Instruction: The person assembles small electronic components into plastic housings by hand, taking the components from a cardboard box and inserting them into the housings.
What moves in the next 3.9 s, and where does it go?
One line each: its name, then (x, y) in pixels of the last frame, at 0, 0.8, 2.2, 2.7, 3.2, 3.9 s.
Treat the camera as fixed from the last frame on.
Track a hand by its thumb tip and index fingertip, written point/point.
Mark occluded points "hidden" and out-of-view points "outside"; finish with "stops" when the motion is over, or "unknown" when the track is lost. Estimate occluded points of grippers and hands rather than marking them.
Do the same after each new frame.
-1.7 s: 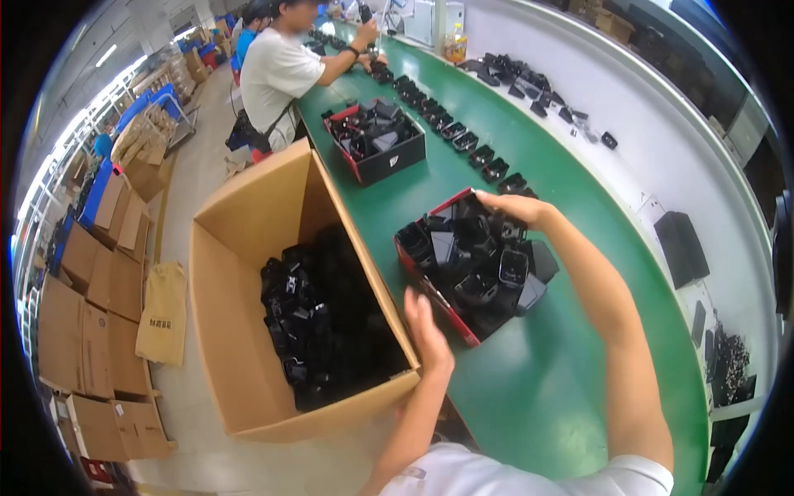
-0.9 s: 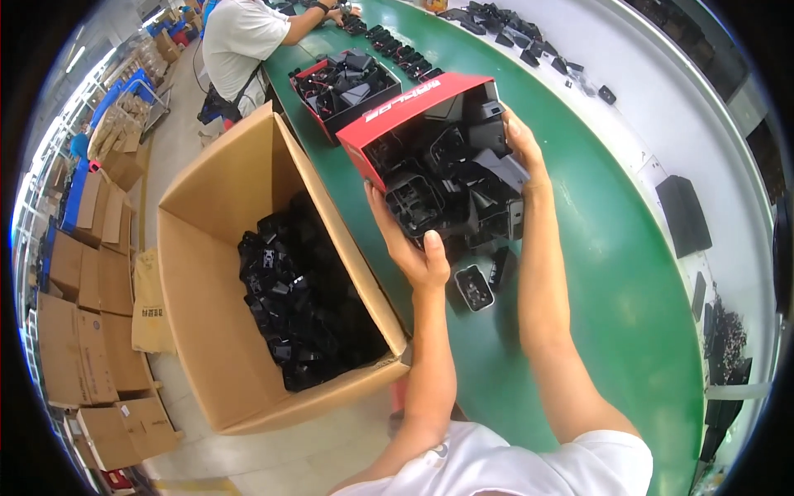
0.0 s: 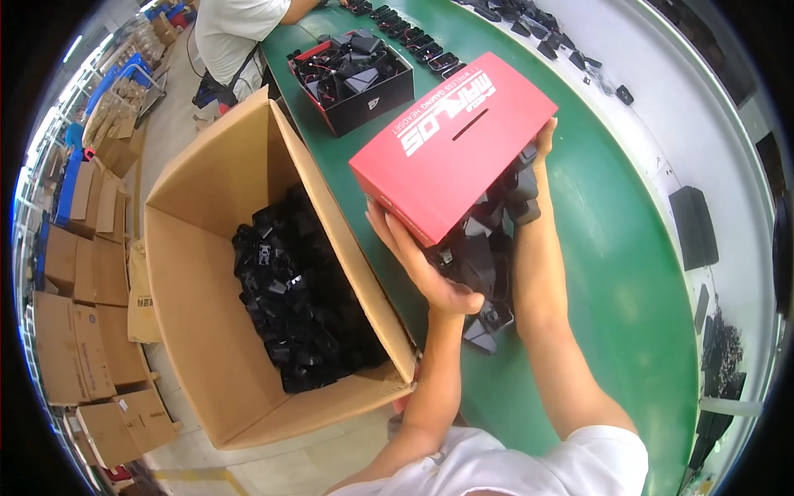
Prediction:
red headset box: (453, 151) (429, 132) (725, 229) (744, 284) stops
heap of black plastic housings: (484, 248) (453, 236) stops
black plastic housing: hidden hidden hidden hidden (509, 150) (481, 119)
left hand: (486, 302)/(378, 209) (410, 254)/(371, 222) (431, 240)/(419, 221) (491, 256)/(491, 241) (511, 296)/(510, 276) (541, 337)/(549, 326)
right hand: (550, 116)/(507, 90) (552, 156)/(543, 64) (742, 267)/(729, 264) (625, 227)/(619, 229) (497, 160)/(509, 145) (467, 118)/(470, 107)

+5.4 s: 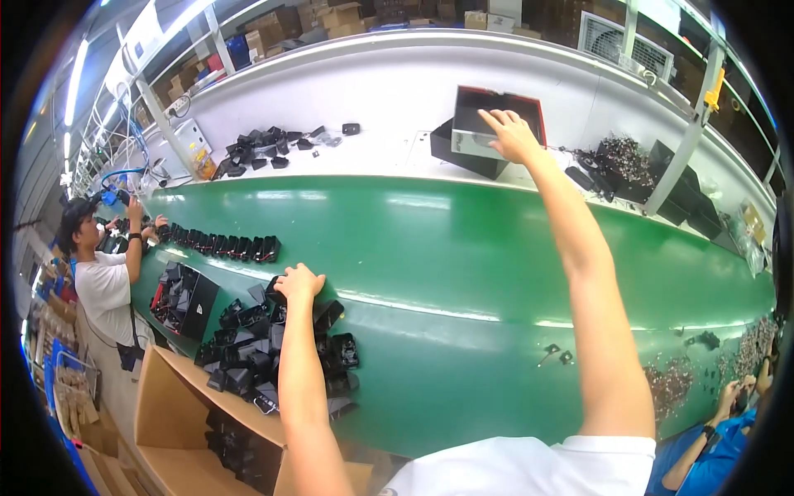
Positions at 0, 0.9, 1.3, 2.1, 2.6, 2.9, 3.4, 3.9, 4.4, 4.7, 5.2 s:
black plastic housing: hidden (455, 358) (457, 368) (478, 386) (473, 385) (478, 377) (472, 364) (342, 261) (295, 253) stops
black plastic housing: (278, 290) (429, 324) (423, 340) (423, 340) (423, 340) (423, 340) (423, 340) (423, 343) (437, 353) (434, 360) (458, 369)
small wired component: (566, 358) (559, 349) (553, 359) (487, 407) (479, 413) (492, 400) (504, 369) hidden hidden hidden hidden
left hand: (320, 280)/(298, 268) (456, 360)/(455, 322) (454, 387)/(439, 351) (480, 422)/(492, 363) (474, 424)/(484, 362) (487, 402)/(485, 349) (485, 357)/(477, 347) (452, 355)/(429, 329) (451, 361)/(432, 335) (450, 371)/(421, 334) (465, 381)/(452, 339)
right hand: (489, 143)/(474, 117) (556, 354)/(559, 346) (558, 360)/(560, 357) (489, 405)/(490, 399) (484, 412)/(485, 405) (491, 402)/(490, 397) (499, 380)/(480, 366) (351, 278)/(354, 261) (332, 270)/(331, 251) (531, 288)/(532, 281) (551, 349)/(552, 344)

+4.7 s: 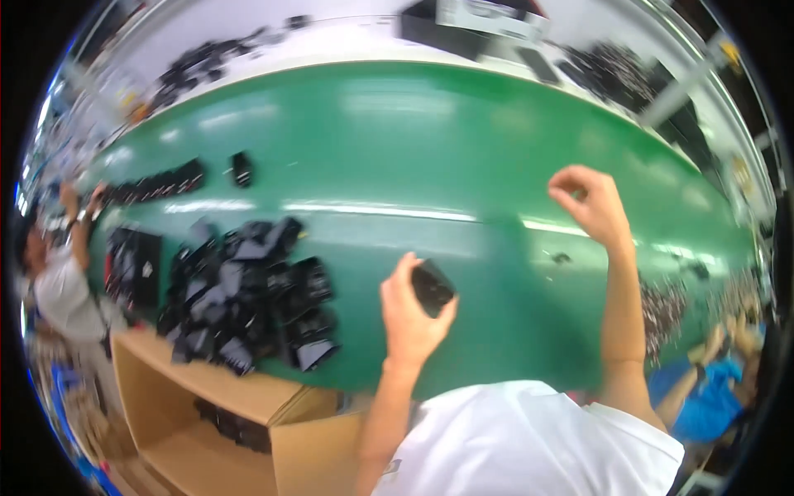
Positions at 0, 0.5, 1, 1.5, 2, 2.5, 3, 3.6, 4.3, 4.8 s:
black plastic housing: (431, 288) (458, 300) (503, 306) (502, 313) (500, 310) (504, 310) (483, 318) (431, 164) (413, 167) (413, 167)
black plastic housing: hidden hidden hidden hidden hidden hidden hidden (294, 229) (468, 254) (503, 279)
small wired component: (561, 258) (560, 264) (524, 319) (509, 328) (511, 321) hidden hidden hidden hidden hidden
left hand: (448, 298)/(412, 255) (468, 311)/(451, 260) (509, 330)/(499, 271) (505, 337)/(503, 274) (512, 343)/(506, 278) (514, 333)/(508, 280) (493, 335)/(481, 291) (311, 229)/(281, 207) (473, 234)/(468, 220) (515, 312)/(513, 244)
right hand: (547, 201)/(547, 192) (559, 272)/(560, 266) (524, 325)/(529, 316) (511, 330)/(517, 324) (505, 329)/(507, 323) (522, 327)/(501, 315) (506, 308)/(478, 316) (433, 192)/(441, 176) (633, 300)/(643, 289) (585, 292)/(588, 281)

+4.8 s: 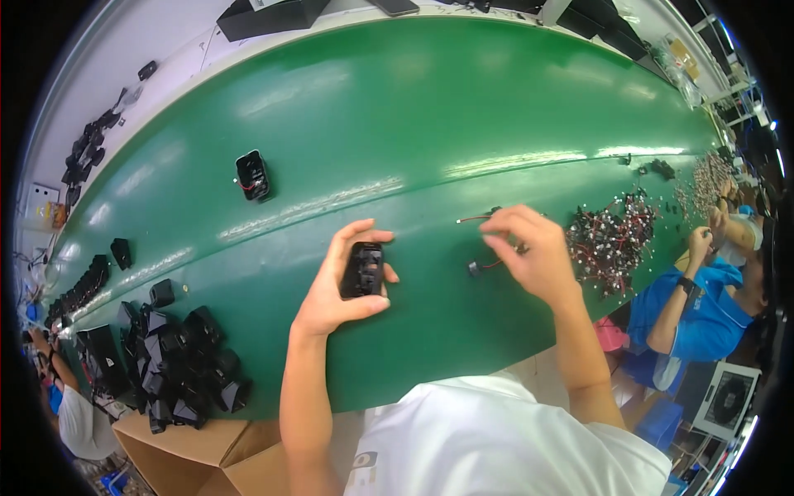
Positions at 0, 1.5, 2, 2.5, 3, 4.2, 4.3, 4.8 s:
black plastic housing: (363, 270) (310, 317) (303, 305) (274, 321) (269, 319) (261, 188) (238, 205) (238, 205)
black plastic housing: hidden hidden hidden hidden hidden (246, 300) (245, 300) (343, 306)
small wired component: (491, 216) (387, 280) (365, 287) (367, 278) (352, 274) hidden hidden hidden
small wired component: (476, 267) (476, 267) (476, 267) (476, 267) (476, 267) (476, 267) (476, 267) (433, 267)
left hand: (388, 306)/(371, 219) (346, 294)/(379, 248) (310, 258)/(371, 245) (321, 241)/(372, 236) (311, 243)/(359, 236) (273, 302)/(237, 272) (279, 312)/(244, 280) (360, 320)/(320, 274)
right hand: (493, 242)/(491, 228) (395, 283)/(391, 274) (374, 296)/(373, 286) (377, 285)/(369, 274) (372, 309)/(357, 282) (310, 188)/(303, 162) (355, 202)/(344, 172) (423, 289)/(414, 267)

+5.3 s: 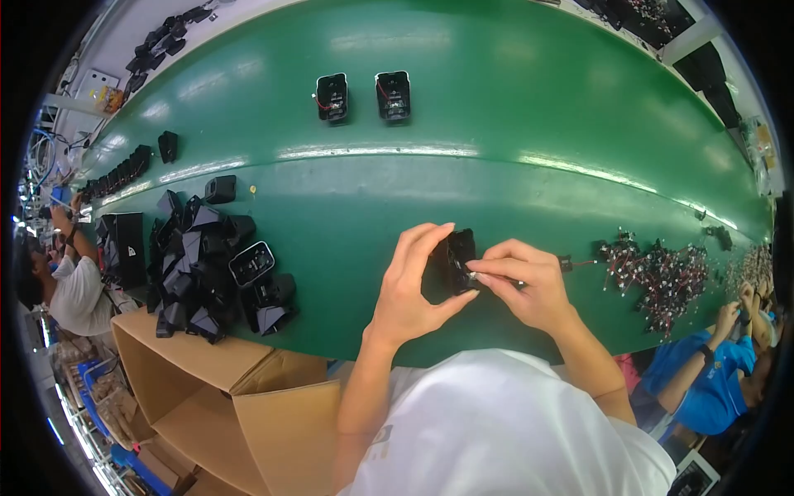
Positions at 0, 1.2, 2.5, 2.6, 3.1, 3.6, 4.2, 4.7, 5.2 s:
black plastic housing: (458, 262) (469, 286) (476, 290) (472, 288) (468, 289) (467, 293) (458, 298) (407, 97) (379, 101)
black plastic housing: hidden hidden hidden hidden hidden hidden (270, 324) (272, 319) (301, 300)
black plastic housing: hidden hidden hidden hidden hidden hidden (269, 296) (269, 296) (301, 280)
small wired component: (474, 274) (475, 307) (500, 293) (495, 301) (490, 309) (471, 309) hidden hidden hidden
left hand: (468, 287)/(448, 223) (481, 325)/(468, 244) (489, 339)/(465, 243) (487, 339)/(462, 242) (476, 346)/(458, 238) (478, 348)/(465, 245) (501, 326)/(469, 250) (303, 316)/(283, 310) (341, 302)/(327, 302)
right hand: (479, 286)/(471, 262) (480, 313)/(479, 303) (505, 303)/(513, 289) (496, 305)/(500, 286) (487, 314)/(497, 304) (476, 315)/(478, 305) (499, 307)/(459, 287) (411, 124)/(418, 102) (567, 246)/(580, 215)

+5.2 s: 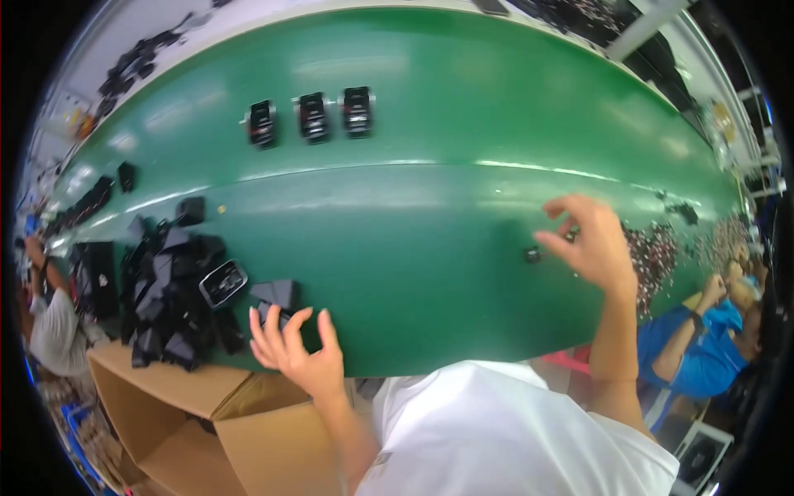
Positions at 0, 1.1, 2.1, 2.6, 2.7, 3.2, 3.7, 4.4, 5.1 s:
black plastic housing: (275, 315) (408, 304) (438, 307) (451, 318) (449, 309) (449, 319) (399, 109) (376, 105) (376, 105)
black plastic housing: (274, 293) (263, 248) (263, 248) (263, 248) (263, 248) (263, 248) (260, 252) (336, 254) (436, 294)
small wired component: (532, 254) (520, 249) (451, 321) (462, 329) (456, 320) hidden hidden hidden hidden
small wired component: hidden hidden hidden hidden hidden hidden hidden (590, 228) (501, 255)
left hand: (315, 316)/(301, 316) (426, 312)/(395, 272) (461, 327)/(429, 270) (469, 345)/(456, 279) (470, 341)/(451, 274) (470, 335)/(455, 273) (314, 256)/(268, 230) (340, 270)/(323, 236) (450, 305)/(428, 264)
right hand: (535, 238)/(544, 207) (519, 252)/(527, 240) (456, 323)/(457, 312) (463, 330)/(461, 326) (463, 324)/(461, 317) (477, 330)/(460, 317) (400, 136)/(401, 114) (588, 237)/(591, 216) (509, 257)/(511, 249)

